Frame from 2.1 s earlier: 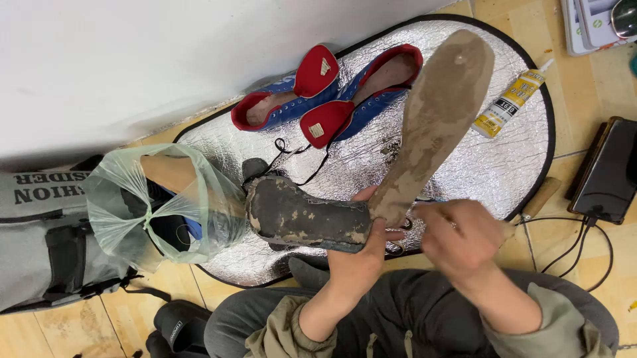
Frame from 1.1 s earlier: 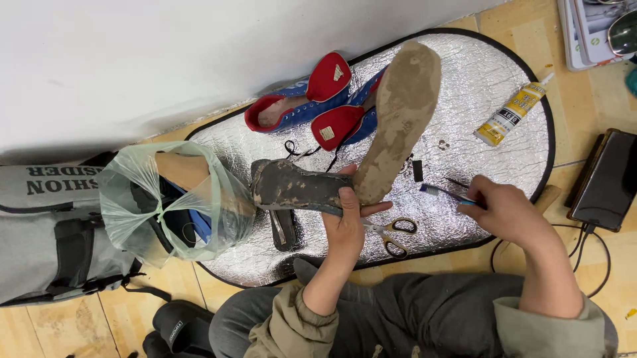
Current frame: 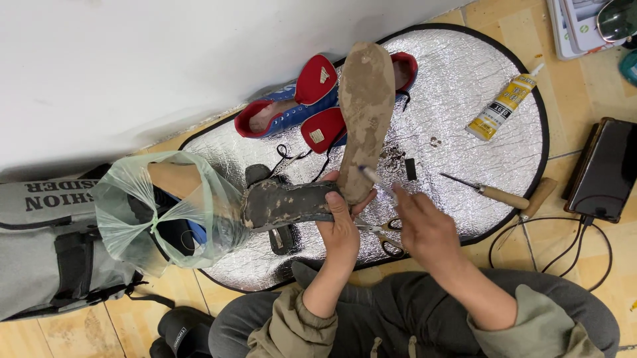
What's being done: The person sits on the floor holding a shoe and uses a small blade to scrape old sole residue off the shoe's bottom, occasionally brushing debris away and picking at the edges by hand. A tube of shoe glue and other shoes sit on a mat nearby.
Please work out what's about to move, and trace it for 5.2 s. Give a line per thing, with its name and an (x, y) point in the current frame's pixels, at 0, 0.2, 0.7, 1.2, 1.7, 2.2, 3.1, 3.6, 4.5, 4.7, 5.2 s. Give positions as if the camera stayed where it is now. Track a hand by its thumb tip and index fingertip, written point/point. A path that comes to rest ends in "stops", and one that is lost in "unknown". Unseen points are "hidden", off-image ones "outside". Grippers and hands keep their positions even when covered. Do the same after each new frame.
worn shoe with peeled-open tan and black sole: (352, 183) (356, 179) (360, 183) (360, 175) (361, 182) (358, 178) (354, 174) (358, 182) (368, 201) (369, 202) (372, 205)
blue and white toothbrush: (392, 193) (377, 209) (405, 187) (389, 200) (427, 152) (401, 191) (423, 173) (417, 211) stops
small blade with wooden handle: (489, 192) (489, 192) (489, 192) (489, 192) (489, 192) (489, 192) (489, 192) (481, 185) (400, 215) stops
left hand: (329, 193)/(334, 170) (329, 192)/(334, 169) (357, 190)/(340, 172) (344, 184)/(342, 165) (352, 187)/(343, 171) (351, 185)/(343, 169) (337, 179)/(332, 167) (345, 192)/(340, 175) (367, 210)/(354, 194) (362, 218)/(352, 199) (366, 220)/(358, 201)
right hand: (405, 206)/(393, 187) (389, 218)/(376, 200) (414, 199)/(403, 181) (406, 208)/(390, 193) (437, 165)/(428, 148) (418, 196)/(405, 186) (433, 188)/(424, 177) (470, 188)/(481, 174) (414, 216)/(407, 220) (420, 222)/(411, 202) (418, 220)/(413, 211)

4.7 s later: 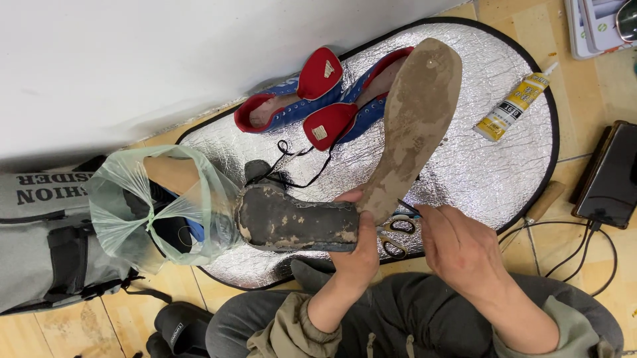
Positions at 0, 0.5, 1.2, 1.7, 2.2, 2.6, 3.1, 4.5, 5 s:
small blade with wooden handle: (416, 212) (412, 213) (402, 216) (404, 213) (402, 212) (398, 217) (401, 214) (398, 212) (390, 216)
left hand: (369, 217)/(360, 198) (373, 220)/(365, 200) (374, 220)/(366, 201) (372, 220)/(365, 198) (372, 219)/(365, 198) (373, 218)/(367, 199) (373, 218)/(365, 197) (371, 217)/(364, 197) (382, 207)/(366, 187)
right hand: (428, 222)/(420, 202) (426, 220)/(422, 211) (419, 226)/(408, 211) (417, 218)/(410, 208) (419, 220)/(410, 207) (412, 225)/(404, 208) (415, 217)/(410, 206) (411, 216)/(408, 211) (399, 228)/(395, 220)

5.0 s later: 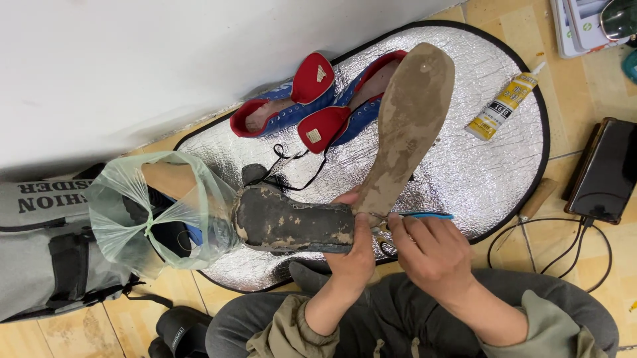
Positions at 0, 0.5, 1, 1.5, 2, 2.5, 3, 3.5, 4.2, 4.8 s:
worn shoe with peeled-open tan and black sole: (373, 202) (373, 201) (373, 200) (375, 201) (374, 199) (374, 199) (368, 196) (368, 185) (353, 183) (364, 179)
blue and white toothbrush: (416, 215) (416, 215) (416, 215) (416, 215) (416, 215) (416, 215) (416, 215) (415, 210) (396, 206) (417, 208)
small blade with wooden handle: (386, 217) (386, 217) (386, 215) (387, 216) (387, 214) (401, 208) (440, 161) (492, 204) stops
left hand: (378, 207)/(361, 188) (375, 209)/(362, 187) (367, 218)/(359, 196) (369, 219)/(361, 196) (368, 217)/(360, 195) (379, 208)/(362, 188) (368, 203)/(354, 185) (359, 196)/(350, 175) (334, 187)/(337, 163) (353, 181)/(352, 167)
right hand: (395, 229)/(391, 221) (398, 227)/(395, 223) (402, 223)/(395, 211) (401, 222)/(398, 216) (400, 221)/(395, 212) (409, 209)/(408, 211) (451, 179)/(451, 174) (425, 215)/(425, 191) (415, 226)/(413, 214) (416, 217)/(418, 212)

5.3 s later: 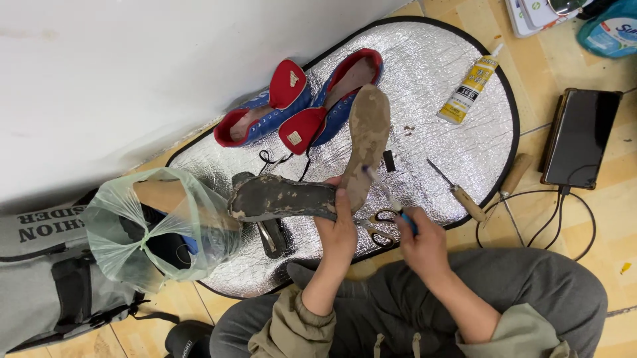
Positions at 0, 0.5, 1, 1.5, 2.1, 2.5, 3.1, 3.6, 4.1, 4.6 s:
worn shoe with peeled-open tan and black sole: (352, 188) (356, 200) (349, 231) (364, 232) (386, 230) (366, 231) (356, 243) (347, 238) stops
blue and white toothbrush: (396, 205) (393, 236) (415, 244) (409, 245) (423, 240) (415, 242) (386, 257) (405, 232) (386, 240) (395, 216)
left hand: (344, 189)/(340, 176) (342, 194)/(346, 181) (335, 221)/(335, 208) (345, 224)/(349, 210) (376, 231)/(367, 217) (361, 223)/(334, 215) (351, 255)/(337, 234) (347, 243)/(332, 221) stops
right hand: (397, 219)/(401, 216) (400, 237)/(404, 234) (424, 240)/(428, 235) (399, 249)/(398, 236) (396, 236)/(396, 239) (428, 238)/(421, 233) (404, 251)/(406, 248) (425, 230)/(423, 235) (404, 234)/(405, 229) (413, 214)/(414, 219)

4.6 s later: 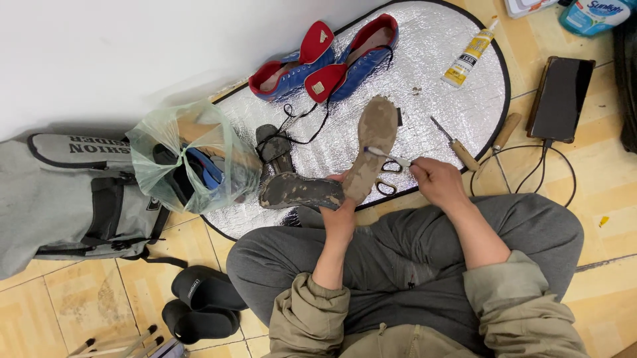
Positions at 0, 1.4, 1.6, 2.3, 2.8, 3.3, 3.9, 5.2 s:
worn shoe with peeled-open tan and black sole: (355, 185) (353, 219) (356, 232) (355, 243) (355, 248) (363, 237) (380, 183) (371, 150)
blue and white toothbrush: (400, 160) (430, 163) stops
small blade with wooden handle: (457, 146) (418, 214) (411, 233) (387, 239) (389, 245) (401, 223) (401, 169) (385, 136)
left hand: (357, 193)/(346, 172) (360, 229)/(349, 200) (361, 248)/(343, 222) (361, 259)/(338, 240) (359, 262)/(336, 245) (364, 246)/(342, 214) (392, 192)/(378, 173) (369, 168)/(356, 145)
right hand: (414, 168)/(415, 174) (424, 219)/(421, 207) (408, 237)/(410, 225) (410, 239)/(395, 245) (421, 242)/(394, 241) (429, 216)/(407, 219) (413, 169)/(405, 169) (396, 139)/(385, 138)

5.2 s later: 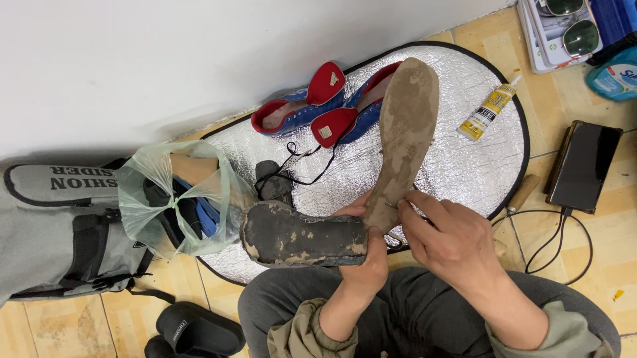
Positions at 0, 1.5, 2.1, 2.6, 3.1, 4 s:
worn shoe with peeled-open tan and black sole: (379, 215) (374, 226) stops
small blade with wooden handle: (396, 207) (403, 207) (397, 213) (391, 217) (394, 214) (387, 217)
left hand: (376, 232)/(364, 209) (399, 247)/(376, 222) (374, 245)/(360, 222) (370, 251)/(360, 224) stops
right hand: (407, 209)/(396, 207) (414, 211)/(402, 208) (408, 216)/(399, 213) (408, 225)/(400, 211) (409, 223)/(400, 208) (399, 225)/(391, 218)

